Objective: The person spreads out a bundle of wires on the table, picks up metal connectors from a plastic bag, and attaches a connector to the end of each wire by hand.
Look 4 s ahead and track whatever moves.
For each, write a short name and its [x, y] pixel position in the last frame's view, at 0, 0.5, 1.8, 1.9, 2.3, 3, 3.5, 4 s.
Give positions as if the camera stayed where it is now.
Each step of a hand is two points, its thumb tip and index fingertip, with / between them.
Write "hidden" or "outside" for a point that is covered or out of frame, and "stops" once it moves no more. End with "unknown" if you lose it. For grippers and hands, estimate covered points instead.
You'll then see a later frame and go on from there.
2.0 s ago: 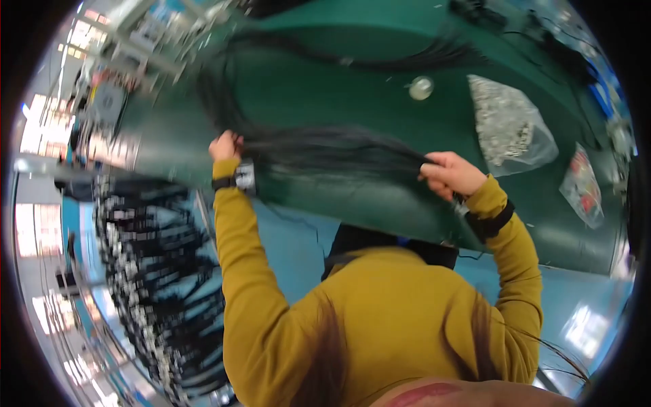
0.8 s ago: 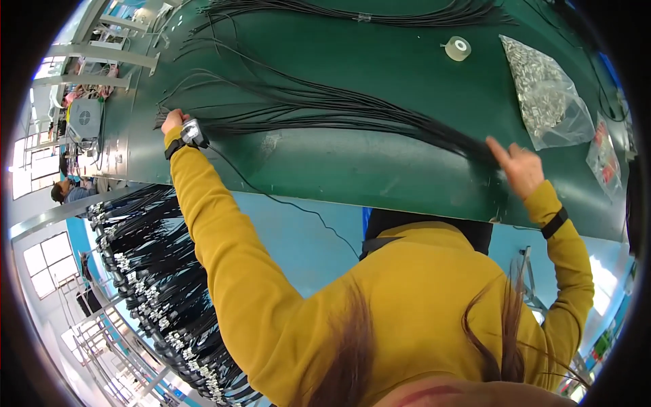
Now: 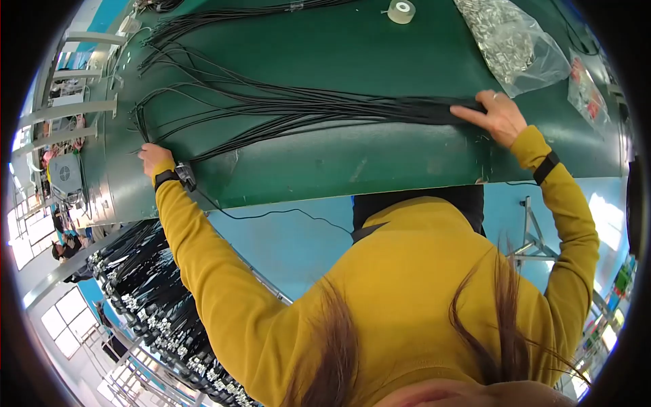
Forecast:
bundle of black wires: [305, 109] [339, 91] [393, 82] [389, 84] [389, 86] [371, 79] [363, 79] [450, 101]
left hand: [154, 146]/[141, 142] [309, 98]/[312, 82] [305, 128]/[318, 106] [308, 129]/[320, 104] [313, 113]/[312, 87] unknown
right hand: [492, 119]/[460, 109] [446, 115]/[444, 90] [435, 113]/[433, 85] [413, 89]/[411, 65] [412, 136]/[410, 113] [428, 79]/[433, 44] unknown

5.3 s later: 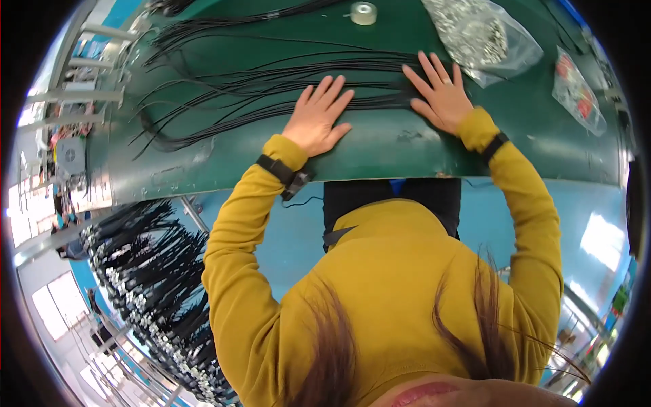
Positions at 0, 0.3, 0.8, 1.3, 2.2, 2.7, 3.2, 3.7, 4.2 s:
bundle of black wires: [270, 90] [304, 86] [314, 72] stops
clear bag of metal connectors: [480, 37] [472, 41] [458, 28] [462, 38] [468, 28] [464, 26] [457, 27] [458, 24] [472, 43]
handful of metal connectors: hidden hidden hidden hidden hidden hidden hidden [475, 30] [498, 78]
left hand: [346, 126]/[351, 92] [350, 140]/[357, 109] [459, 69]/[458, 65] [381, 39]/[380, 40] [389, 48]/[392, 44] [386, 104]/[386, 69] unknown
right hand: [408, 106]/[399, 75] [456, 56]/[456, 50] [460, 29]/[465, 32] [468, 29]/[469, 26] [457, 39]/[452, 30] [446, 36]/[447, 28] [452, 36]/[450, 26] [479, 20]/[477, 19] [497, 57]/[499, 66]

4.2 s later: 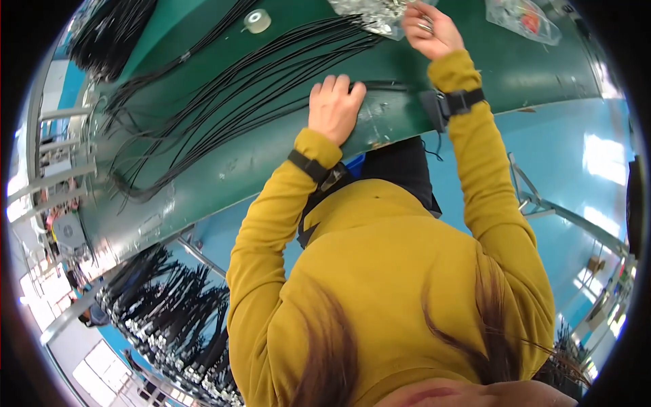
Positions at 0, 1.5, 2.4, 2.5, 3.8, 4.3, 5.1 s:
handful of metal connectors: [425, 24] [413, 73] [377, 82] [379, 85] [370, 92] [370, 94] [392, 88]
single black wire: [295, 108] [298, 107] [257, 118] [259, 122] [274, 127] [281, 122] [277, 117]
left hand: [354, 98]/[355, 93] [372, 88]/[371, 80] [377, 85]/[384, 72] [376, 86]/[382, 72] [349, 81]/[350, 68] [331, 90]/[334, 71] [339, 88]/[342, 83]
right hand: [416, 3]/[421, 11] [408, 46]/[403, 52] [374, 61]/[366, 67] [375, 59]/[368, 65] [370, 64]/[354, 65] [352, 75]/[340, 79] [376, 73]/[360, 67]

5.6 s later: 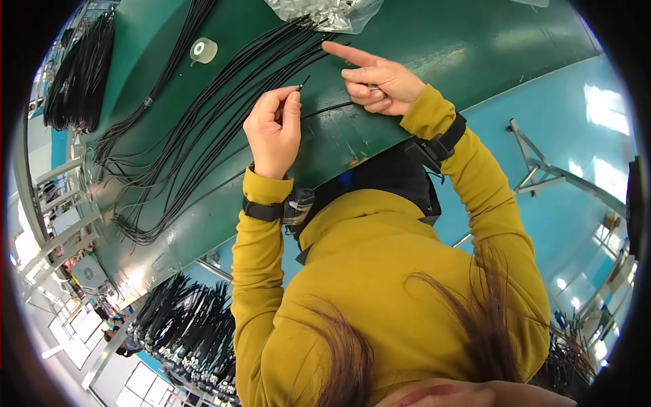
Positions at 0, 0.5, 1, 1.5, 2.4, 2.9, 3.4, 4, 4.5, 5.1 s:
handful of metal connectors: [372, 89] [367, 96] [362, 105] [331, 109] [361, 126] [397, 134] hidden hidden hidden [378, 102]
single black wire: [232, 175] [234, 181] [242, 190] [233, 197] [255, 184] [262, 183] [247, 188] [242, 194] [227, 204] [238, 208]
left hand: [295, 95]/[295, 91] [305, 100]/[304, 95] [321, 112]/[319, 105] [310, 110]/[307, 101] [325, 135]/[320, 129] [246, 187]/[243, 184] [206, 203]/[205, 201] [208, 209]/[207, 206] [212, 205]/[210, 201] [220, 194]/[216, 189]
right hand: [348, 70]/[326, 63] [373, 47]/[370, 36] [346, 75]/[343, 83] [322, 76]/[317, 81] [338, 124]/[341, 119] [383, 131]/[391, 130] [385, 120]/[394, 116] [381, 97]/[390, 90] [380, 138]/[382, 129] [358, 108]/[363, 104]

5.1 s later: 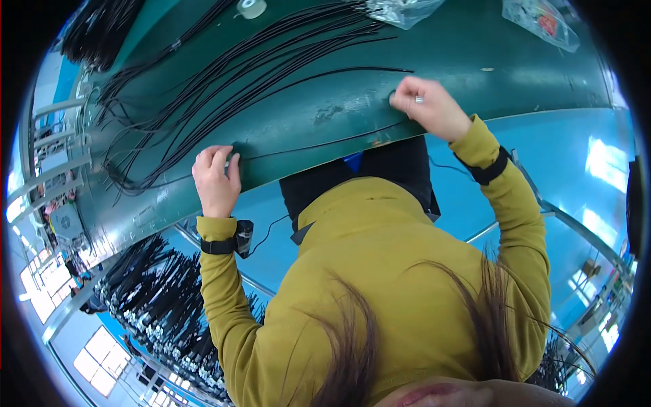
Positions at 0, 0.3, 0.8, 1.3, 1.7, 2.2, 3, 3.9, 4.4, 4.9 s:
handful of metal connectors: [418, 100] [431, 90] [434, 85] [430, 87] [439, 91] [445, 79] [438, 91] [438, 95] [433, 98] [430, 100]
single black wire: [270, 96] [293, 91] [301, 92] [299, 91] [302, 91] [305, 90] [305, 100] [309, 97] [307, 88] [308, 101]
left hand: [238, 151]/[236, 145] [381, 78]/[386, 69] [398, 72]/[399, 68] [396, 65]/[396, 59] [397, 68]/[397, 63] [398, 77]/[401, 73] [404, 72]/[401, 69] [406, 83]/[404, 80] [395, 91]/[398, 91] [404, 93]/[408, 92]
right hand: [399, 100]/[403, 98] [425, 67]/[414, 69] [428, 56]/[420, 60] [425, 59]/[415, 57] [430, 64]/[418, 61] [422, 67]/[416, 67] [433, 64]/[414, 61] [429, 70]/[410, 68] [418, 82]/[405, 83] [414, 81]/[401, 85]

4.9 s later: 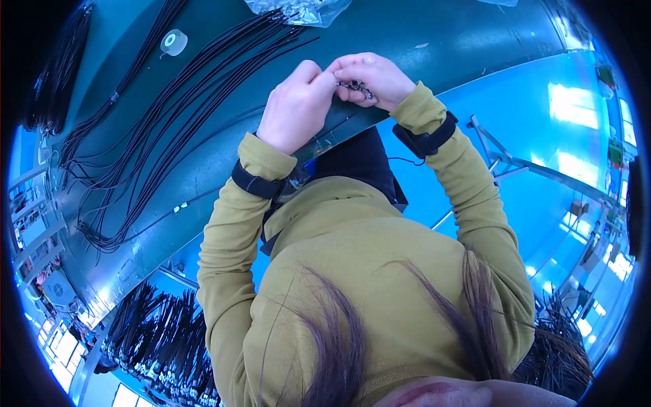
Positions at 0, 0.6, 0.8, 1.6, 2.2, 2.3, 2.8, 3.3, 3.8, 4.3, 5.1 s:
handful of metal connectors: [358, 88] [367, 87] [371, 86] [369, 88] hidden hidden hidden hidden hidden hidden [338, 50]
single black wire: [212, 192] [212, 192] [212, 192] [212, 192] [210, 184] [200, 186] [198, 181] [196, 182] [197, 195] stops
single black wire: [234, 124] [233, 123] [218, 130] [241, 175] [224, 170] [215, 170] [213, 170] [209, 172] [213, 180] stops
single black wire: hidden hidden hidden hidden hidden hidden [207, 124] [207, 124] [207, 124] [194, 101] [175, 160]
left hand: [327, 89]/[331, 86] [333, 70]/[333, 64] [306, 81]/[306, 76] [185, 204]/[180, 200] [184, 199]/[178, 196] [183, 197]/[178, 194] [180, 204]/[175, 201] [176, 209]/[172, 207] [179, 187]/[173, 178] [158, 134]/[155, 132] [194, 128]/[191, 119]
right hand: [336, 73]/[325, 81] [344, 58]/[341, 64] [346, 60]/[345, 65] [353, 92]/[357, 90] [341, 122]/[327, 108] [340, 111]/[324, 98] [336, 101]/[324, 93] [330, 96]/[324, 89] [328, 95]/[328, 93] [278, 36]/[283, 36] [312, 34]/[311, 42]

